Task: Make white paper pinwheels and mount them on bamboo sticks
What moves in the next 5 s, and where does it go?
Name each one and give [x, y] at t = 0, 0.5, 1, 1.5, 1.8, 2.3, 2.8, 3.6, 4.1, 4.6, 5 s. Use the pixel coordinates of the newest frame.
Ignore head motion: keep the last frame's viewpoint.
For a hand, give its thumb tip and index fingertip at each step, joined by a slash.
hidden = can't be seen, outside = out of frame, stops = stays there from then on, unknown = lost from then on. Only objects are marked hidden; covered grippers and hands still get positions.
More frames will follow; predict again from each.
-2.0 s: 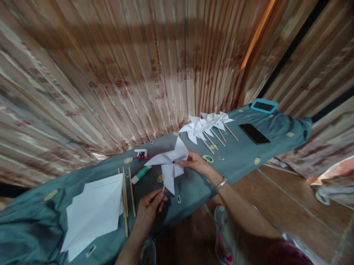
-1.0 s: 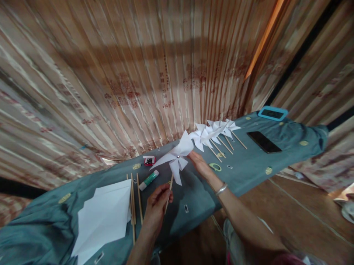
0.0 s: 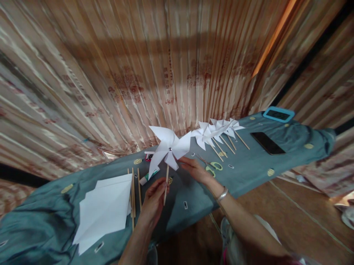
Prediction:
white paper pinwheel on a bamboo stick: [170, 150] [165, 150] [165, 149] [168, 149] [168, 150] [168, 150] [169, 151] [178, 154] [165, 148] [163, 146] [169, 143]
left hand: [168, 183]/[166, 179] [166, 181]/[163, 179] [165, 181]/[162, 178] [166, 182]/[164, 179] [166, 183]/[165, 179] [165, 182]/[163, 179] [165, 183]/[163, 180] [169, 186]/[167, 182] [165, 181]/[163, 178] [170, 176]/[169, 174] [172, 177]/[170, 173]
right hand: [179, 166]/[173, 163] [191, 157]/[185, 159] [181, 181]/[173, 187] [183, 178]/[170, 176] [198, 151]/[189, 147] [185, 182]/[173, 186] [196, 158]/[184, 152] [203, 154]/[191, 137] [175, 195]/[172, 201] [169, 188]/[169, 190] [176, 181]/[175, 185]

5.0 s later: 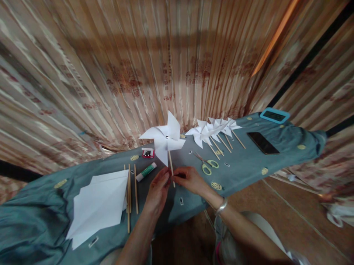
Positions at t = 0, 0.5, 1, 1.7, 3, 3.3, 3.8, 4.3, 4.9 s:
white paper pinwheel on a bamboo stick: [167, 139] [193, 131] [199, 134] stops
left hand: [169, 174]/[167, 169] [170, 174]/[169, 169] [171, 175]/[170, 170] [167, 178]/[167, 172] [126, 189]/[122, 177] [127, 196]/[119, 178] [125, 197]/[118, 179] [123, 196]/[115, 181] [110, 198]/[107, 186]
right hand: [173, 177]/[172, 181] [202, 159]/[201, 163] [208, 158]/[207, 161] [208, 155]/[209, 158] [168, 169]/[164, 165] [155, 177]/[149, 174] [131, 204]/[128, 207] [118, 223]/[115, 225] [130, 189]/[132, 190]

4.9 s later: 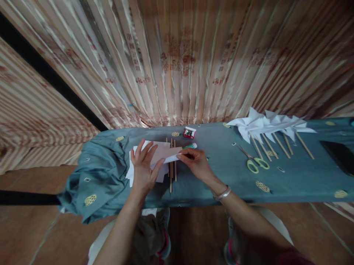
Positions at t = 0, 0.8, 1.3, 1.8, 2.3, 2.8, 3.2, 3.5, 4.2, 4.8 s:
square white paper sheet: [165, 155] [226, 170] [221, 172] [219, 171] [219, 170] [217, 169] [216, 169] [215, 169] [219, 171] [221, 172]
left hand: [162, 157]/[160, 147] [212, 188]/[218, 184] [211, 184]/[215, 182] [206, 177]/[206, 171] [207, 180]/[213, 170] [218, 200]/[219, 179] [220, 201]/[219, 179] [218, 201]/[218, 179] [203, 196]/[206, 177] [204, 187]/[205, 169]
right hand: [177, 156]/[178, 157] [229, 193]/[226, 194] [230, 186]/[224, 177] [227, 178]/[225, 181] [228, 177]/[225, 168] [228, 174]/[223, 167] [227, 174]/[222, 167] [225, 178]/[219, 174] [233, 182]/[231, 181] [234, 182]/[231, 171]

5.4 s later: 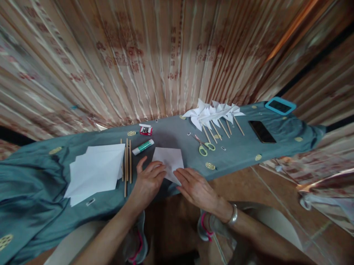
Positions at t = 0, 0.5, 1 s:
square white paper sheet: [169, 163] [167, 169] [165, 171]
left hand: [164, 174]/[168, 175] [157, 182]/[163, 180] [154, 189]/[158, 188]
right hand: [179, 186]/[172, 173] [182, 179]/[173, 171] [180, 174]/[178, 177]

